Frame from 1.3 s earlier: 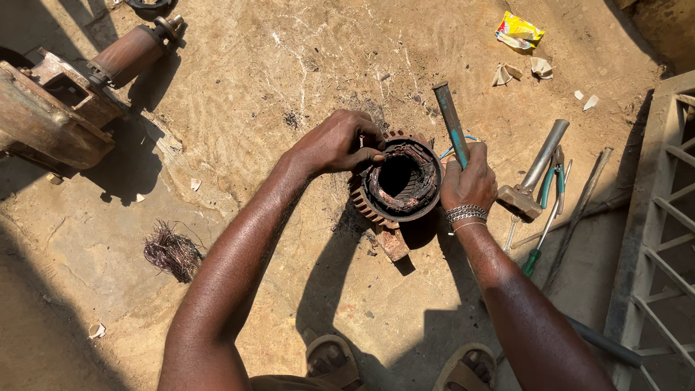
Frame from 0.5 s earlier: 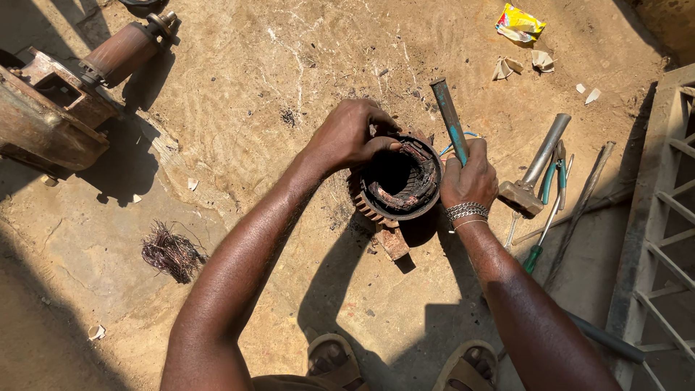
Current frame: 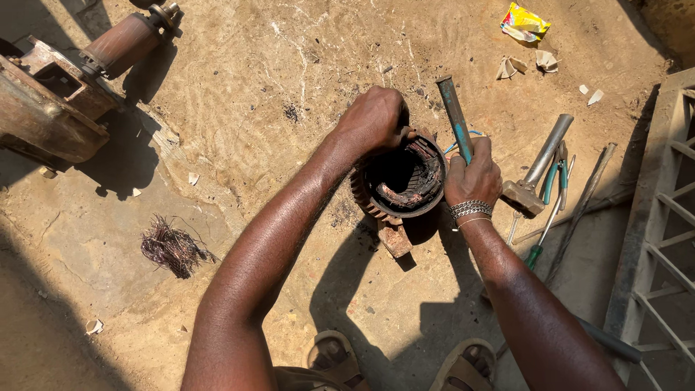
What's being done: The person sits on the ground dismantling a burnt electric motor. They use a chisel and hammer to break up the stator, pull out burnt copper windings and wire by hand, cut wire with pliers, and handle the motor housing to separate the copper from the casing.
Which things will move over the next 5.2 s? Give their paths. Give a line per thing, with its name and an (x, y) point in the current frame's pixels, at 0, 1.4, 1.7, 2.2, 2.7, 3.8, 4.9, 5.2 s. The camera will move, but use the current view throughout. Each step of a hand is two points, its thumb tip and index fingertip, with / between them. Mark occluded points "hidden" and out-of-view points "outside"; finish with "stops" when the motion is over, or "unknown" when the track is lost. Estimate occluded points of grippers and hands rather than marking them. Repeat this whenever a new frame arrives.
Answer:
left hand: (408, 139)/(396, 129) (386, 146)/(387, 139) (378, 154)/(381, 138) (385, 163)/(382, 147) (393, 155)/(377, 152) (397, 149)/(402, 135) (397, 139)/(388, 130) (401, 129)/(395, 123)

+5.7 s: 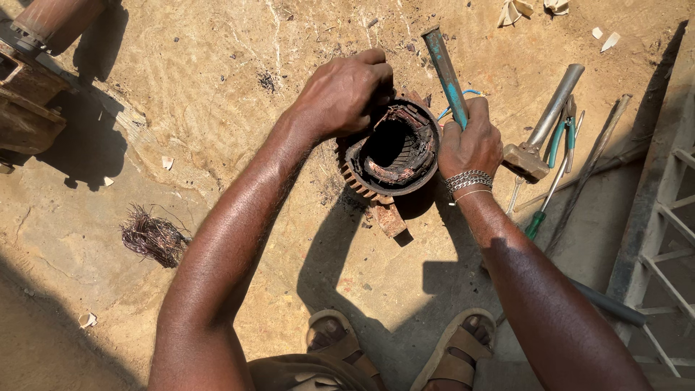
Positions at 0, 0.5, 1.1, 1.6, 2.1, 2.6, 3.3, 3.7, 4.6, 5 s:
finned motor stator housing with burnt copper windings: (391, 149) (387, 152) (398, 164) (421, 177) (410, 161) (396, 155) (395, 156) (391, 153) (402, 156) (404, 155)
steel chisel with teal paint: (455, 98) (453, 103) (462, 116) (467, 107) (516, 134) (478, 153) hidden hidden (523, 140) (523, 140)
left hand: (377, 99)/(375, 92) (420, 72)/(434, 52) (424, 94)/(431, 85) (449, 132)/(460, 112) (419, 200)/(414, 161) (433, 142)/(407, 142) (404, 179)/(411, 140) (416, 180)/(407, 128) (418, 166)/(413, 156) (414, 155)/(409, 147)
right hand: (452, 123)/(463, 112) (452, 124)/(462, 111) (454, 127)/(464, 112) (448, 116)/(455, 110) (482, 130)/(495, 133) (476, 149)/(485, 144) (428, 152)/(425, 132) (422, 126)/(429, 114) (493, 94)/(503, 89) (441, 153)/(446, 141)

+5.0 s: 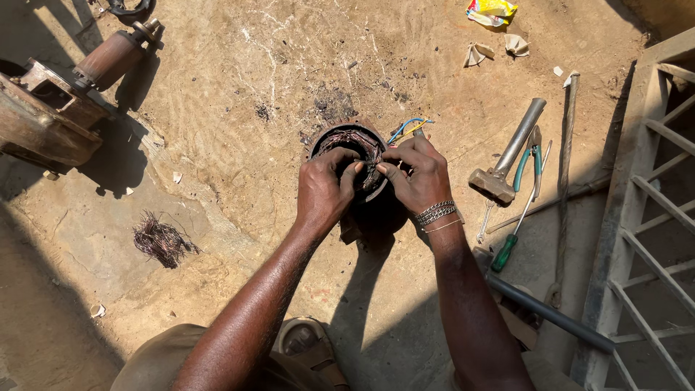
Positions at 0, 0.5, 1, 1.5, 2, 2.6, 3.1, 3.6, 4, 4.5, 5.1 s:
left hand: (359, 164)/(356, 158) (356, 160)/(354, 159) (360, 157)/(356, 160) (360, 159)/(358, 161) (358, 163)/(358, 162) (356, 182)/(374, 164) (377, 162)/(367, 154) (367, 157)/(357, 137) (376, 161)/(363, 141) (372, 156)/(367, 129) (333, 143)/(332, 126)
right hand: (384, 163)/(387, 152) (435, 147)/(434, 141) (374, 183)/(384, 173) (389, 198)/(397, 190) (367, 197)/(374, 195) (384, 176)/(386, 161) (405, 165)/(409, 160) (393, 182)/(398, 176) (395, 173)/(402, 168) (391, 161)/(378, 145) (383, 154)/(383, 136)

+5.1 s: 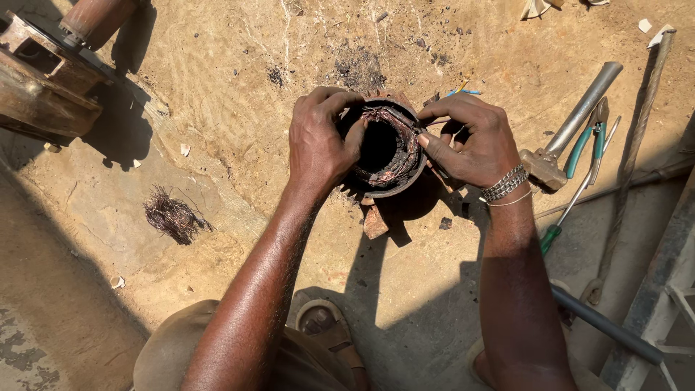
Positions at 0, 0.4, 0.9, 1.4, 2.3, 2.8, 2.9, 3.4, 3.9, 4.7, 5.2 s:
left hand: (359, 124)/(357, 102) (355, 136)/(353, 107) (359, 130)/(351, 103) (359, 132)/(341, 97) (355, 105)/(351, 99) (354, 100)/(348, 94) (351, 99)/(348, 94) (368, 120)/(359, 103) (363, 98)/(356, 94) (354, 124)/(348, 121) (352, 108)/(353, 106)
right hand: (419, 139)/(421, 117) (404, 117)/(411, 111) (396, 115)/(408, 104) (403, 109)/(405, 100) (393, 113)/(400, 98) (391, 114)/(398, 105) stops

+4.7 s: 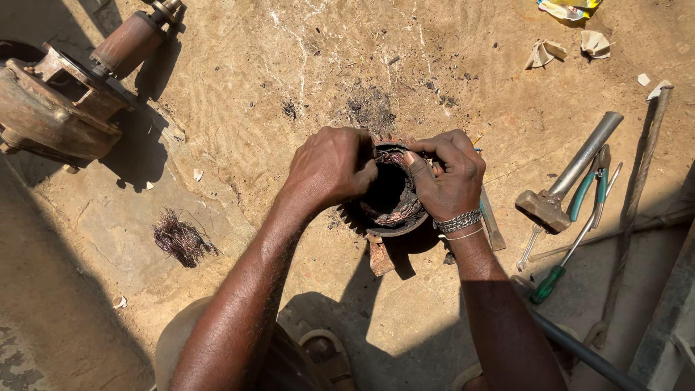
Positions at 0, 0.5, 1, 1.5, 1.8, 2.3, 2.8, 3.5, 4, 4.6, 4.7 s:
left hand: (368, 165)/(362, 161) (366, 149)/(367, 146) (355, 187)/(355, 143) (332, 161)/(337, 131) (332, 165)/(333, 129) (339, 184)/(345, 129) (341, 175)/(339, 124) (345, 181)/(333, 119) (337, 165)/(308, 112) (341, 173)/(342, 138) (350, 169)/(347, 135)

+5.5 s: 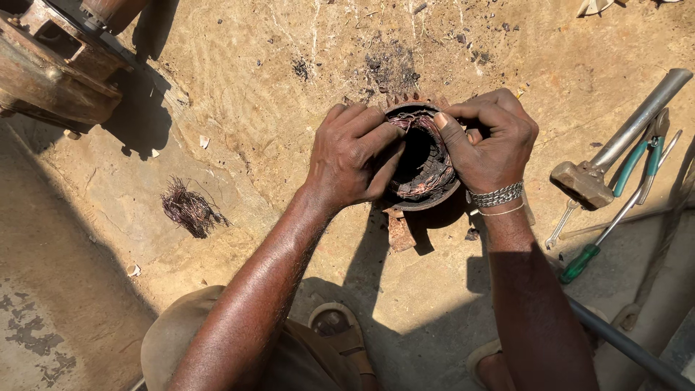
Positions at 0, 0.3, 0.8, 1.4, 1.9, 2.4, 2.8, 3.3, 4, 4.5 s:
left hand: (402, 143)/(400, 126) (396, 112)/(401, 96) (403, 106)/(402, 100) (409, 108)/(404, 98) (439, 98)/(429, 88) (425, 116)/(390, 102) (417, 117)/(388, 113) (403, 125)/(400, 118) (402, 116)/(400, 110) (402, 112)/(397, 104)
right hand: (438, 114)/(451, 112) (435, 116)/(450, 112) (435, 118)/(451, 111) (442, 109)/(454, 116) (465, 105)/(471, 114) (462, 106)/(464, 106) (464, 108)/(464, 103) (438, 122)/(445, 109) (447, 115)/(445, 109) (447, 117)/(438, 108)

